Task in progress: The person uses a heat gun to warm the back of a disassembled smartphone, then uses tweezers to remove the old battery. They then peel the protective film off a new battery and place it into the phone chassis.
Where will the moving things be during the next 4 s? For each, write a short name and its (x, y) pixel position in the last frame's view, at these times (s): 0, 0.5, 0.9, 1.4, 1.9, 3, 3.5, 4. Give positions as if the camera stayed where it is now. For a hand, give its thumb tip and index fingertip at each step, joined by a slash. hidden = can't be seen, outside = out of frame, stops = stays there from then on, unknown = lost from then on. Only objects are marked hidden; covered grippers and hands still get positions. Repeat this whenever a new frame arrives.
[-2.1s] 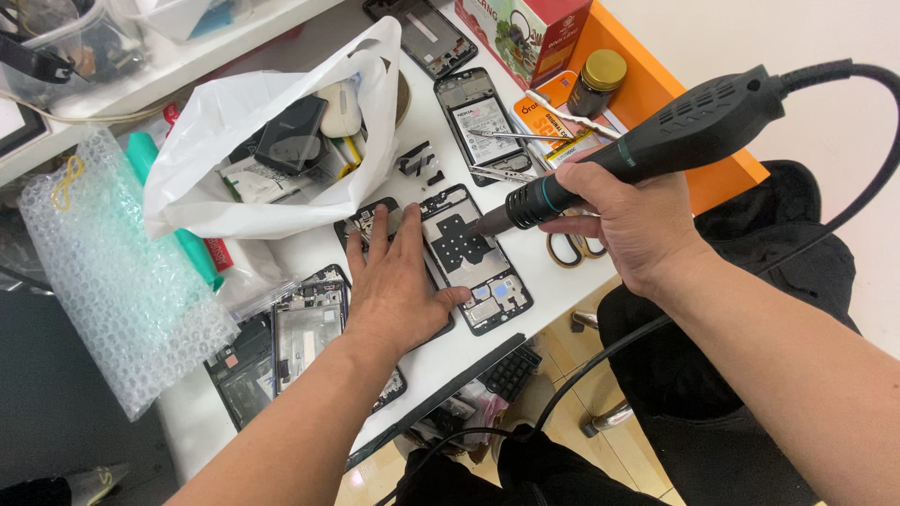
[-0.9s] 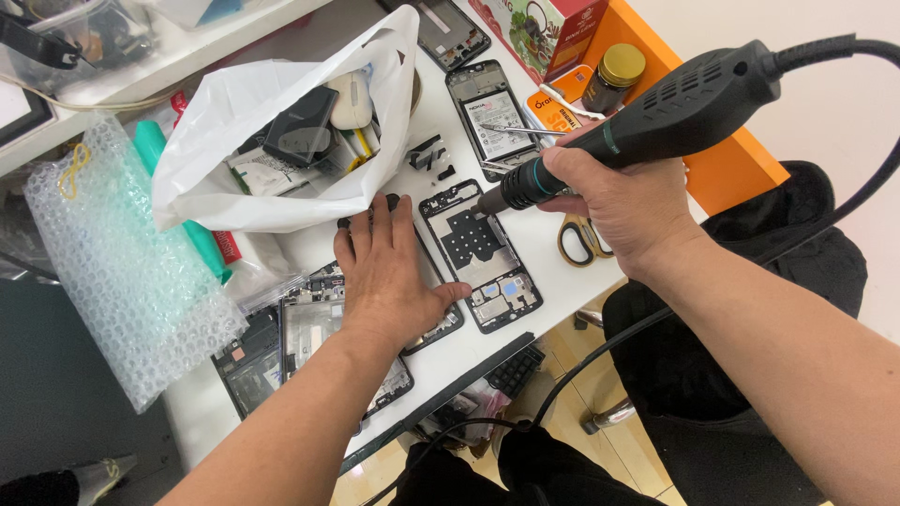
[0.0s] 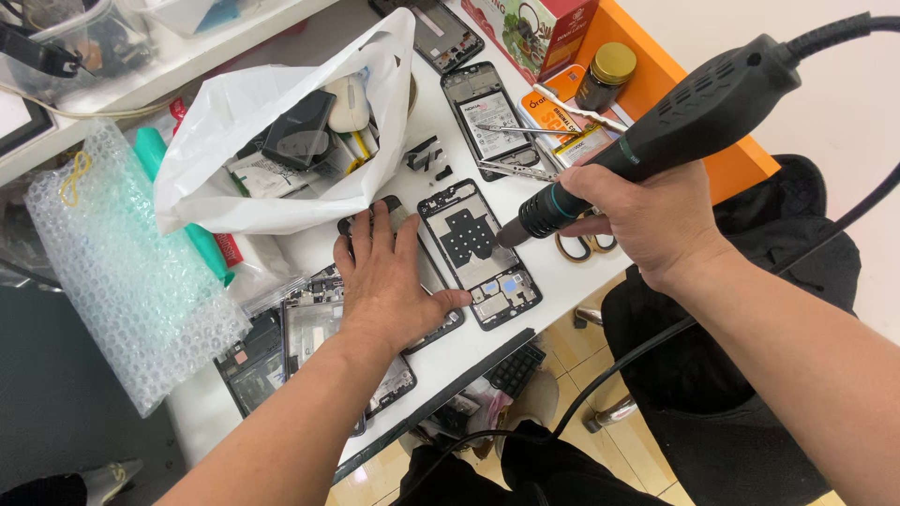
black corded heat gun: (650, 145) (644, 153) (644, 148) (641, 141) (604, 135) (637, 122) (672, 149) (689, 186)
left hand: (470, 304)/(413, 212) (468, 307)/(407, 206) (462, 308)/(401, 203) (455, 306)/(392, 205) (454, 307)/(395, 203) (450, 305)/(394, 201) (455, 307)/(401, 205) (470, 296)/(411, 217)
right hand: (566, 175)/(572, 171) (568, 173)/(573, 173) (572, 158)/(576, 162) (576, 148)/(576, 156) (534, 148)/(544, 147) (557, 143)/(566, 143) (599, 162)/(600, 170) (613, 190)/(615, 198)

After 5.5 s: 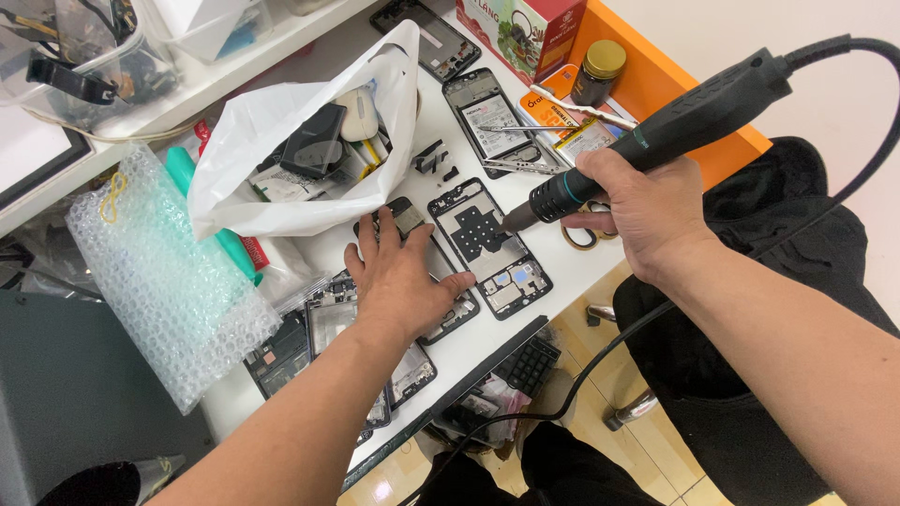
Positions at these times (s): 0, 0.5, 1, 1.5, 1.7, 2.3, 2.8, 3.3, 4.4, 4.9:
black corded heat gun: (651, 142) (630, 131) (610, 111) (597, 107) (595, 107) (581, 120) (582, 140) (592, 153) (645, 140) (654, 134)
left hand: (473, 282)/(429, 231) (466, 283)/(420, 223) (467, 275)/(422, 224) (469, 275)/(419, 222) (468, 278)/(412, 219) (467, 285)/(402, 212) (468, 297)/(401, 214) (470, 302)/(404, 216) (477, 300)/(411, 218) (480, 287)/(423, 221)
right hand: (585, 153)/(586, 156) (568, 146)/(572, 151) (543, 134)/(552, 133) (529, 134)/(539, 133) (527, 133)/(539, 133) (514, 147)/(529, 144) (513, 168)/(527, 162) (524, 180)/(536, 174) (578, 158)/(584, 165) (598, 143)/(602, 150)

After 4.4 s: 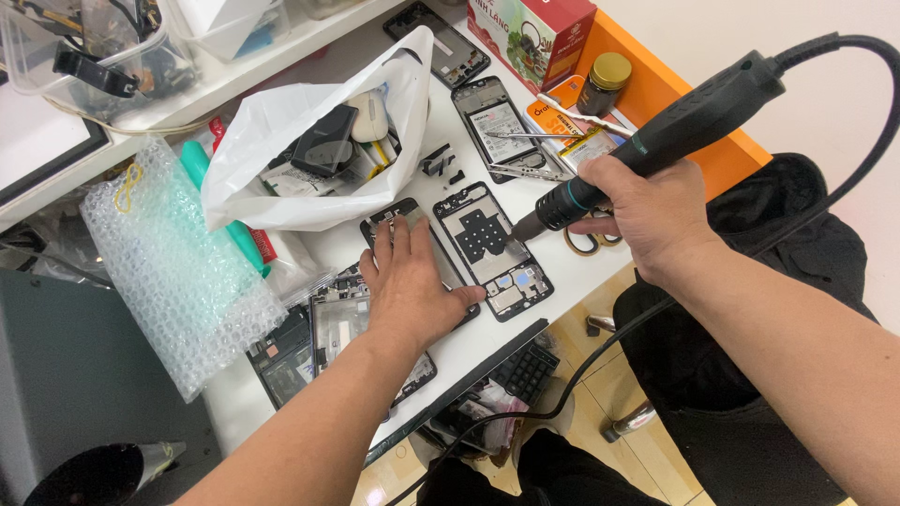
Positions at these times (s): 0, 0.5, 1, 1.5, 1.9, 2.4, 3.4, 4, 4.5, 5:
black corded heat gun: (651, 148) (659, 142) (656, 136) (653, 140) (649, 124) (626, 115) (614, 113) (611, 112) (610, 107) (622, 115)
left hand: (483, 300)/(420, 218) (486, 287)/(432, 221) (469, 248)/(441, 206) (415, 176)/(446, 187) (430, 220)/(430, 208) (466, 261)/(433, 220) (469, 273)/(436, 226) (469, 276)/(430, 220) (467, 271)/(409, 215) (461, 267)/(406, 209)
right hand: (586, 163)/(591, 171) (605, 150)/(609, 157) (604, 142)/(608, 150) (631, 123)/(599, 133) (602, 127)/(591, 136) (565, 129)/(569, 135) (546, 139)/(558, 133) (542, 141)/(555, 137) (543, 139)/(551, 134) (551, 148)/(560, 146)

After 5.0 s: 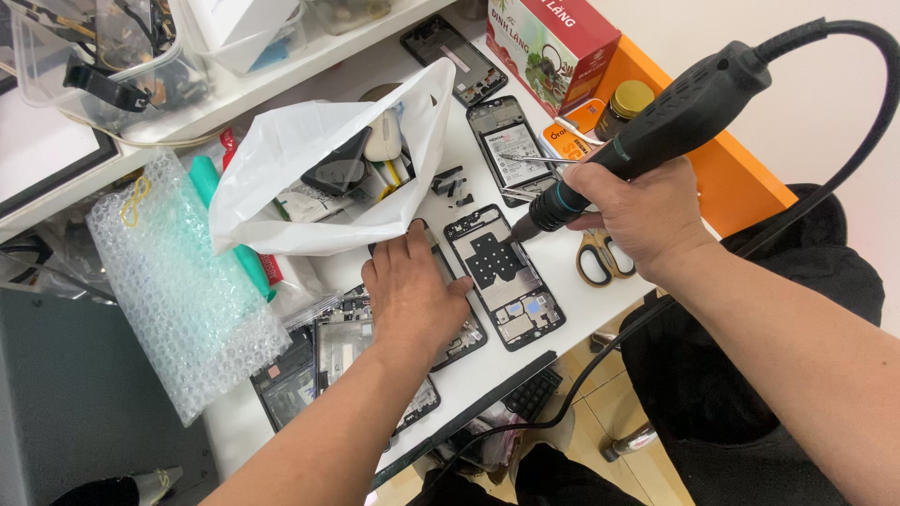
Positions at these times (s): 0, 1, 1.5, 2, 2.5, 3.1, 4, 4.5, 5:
black corded heat gun: (643, 143) (673, 184) (652, 195) (631, 188) (626, 165) (645, 149) (617, 170) (657, 184) (670, 178)
left hand: (468, 286)/(414, 225) (441, 285)/(416, 232) (436, 286)/(410, 232) (432, 280)/(406, 230) (438, 275)/(408, 227) (438, 271)/(409, 225) (438, 275)/(410, 228) (451, 278)/(427, 230) (454, 279)/(428, 231)
right hand: (567, 174)/(576, 171) (595, 211)/(608, 207) (576, 215)/(587, 212) (556, 206)/(568, 201) (550, 182)/(563, 177) (571, 167)/(581, 164) (543, 194)/(553, 192) (585, 201)/(598, 199) (595, 193)/(606, 194)

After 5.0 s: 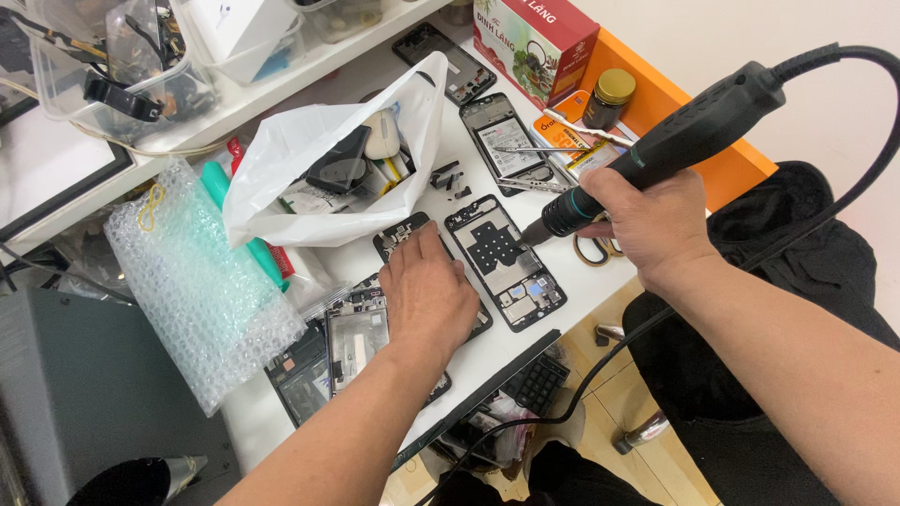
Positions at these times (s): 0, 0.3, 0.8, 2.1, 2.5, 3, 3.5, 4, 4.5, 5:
black corded heat gun: (654, 156) (649, 142) (677, 154) (634, 152) (631, 144) (681, 209) (633, 428) hidden outside outside
left hand: (456, 269)/(429, 225) (451, 264)/(424, 222) (454, 268)/(428, 220) (449, 266)/(429, 226) (449, 264)/(428, 223) (512, 270)/(507, 277) (610, 343)/(590, 326) outside outside outside
right hand: (585, 175)/(596, 177) (577, 160)/(588, 163) (613, 162)/(614, 173) (563, 172)/(579, 164) (561, 164)/(574, 163) (649, 170)/(632, 175) (634, 308)/(575, 306) outside outside outside

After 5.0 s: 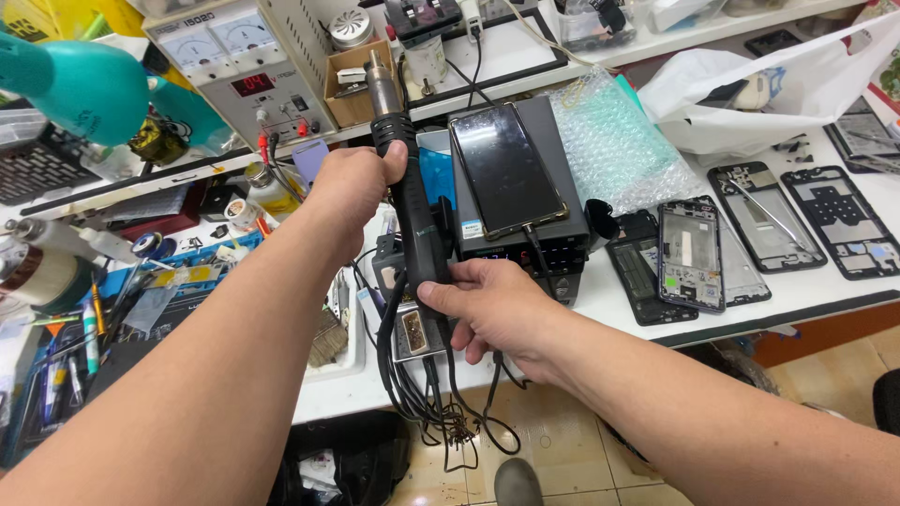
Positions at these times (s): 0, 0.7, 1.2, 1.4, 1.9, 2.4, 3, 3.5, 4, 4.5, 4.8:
black corded heat gun: (409, 200) (430, 213) (425, 229) (423, 230) (426, 230) (426, 236) (424, 278) (432, 256) (432, 256) hidden hidden
left hand: (402, 145)/(405, 167) (432, 179)/(436, 194) (428, 184)/(428, 193) (431, 175)/(406, 202) (412, 168)/(423, 188) (415, 186)/(423, 205) (426, 181)/(402, 140) (807, 283)/(837, 242) (767, 334)/(753, 320) (740, 262)/(725, 245) (752, 247)/(720, 235)
right hand: (424, 290)/(423, 295) (435, 300)/(465, 300) (437, 322)/(463, 314) (440, 328)/(459, 320) (437, 323)/(449, 323) (457, 330)/(469, 328) (556, 371)/(547, 372) (727, 392)/(723, 405) (872, 366)/(838, 358) (888, 286)/(872, 281) (888, 216)/(873, 210)

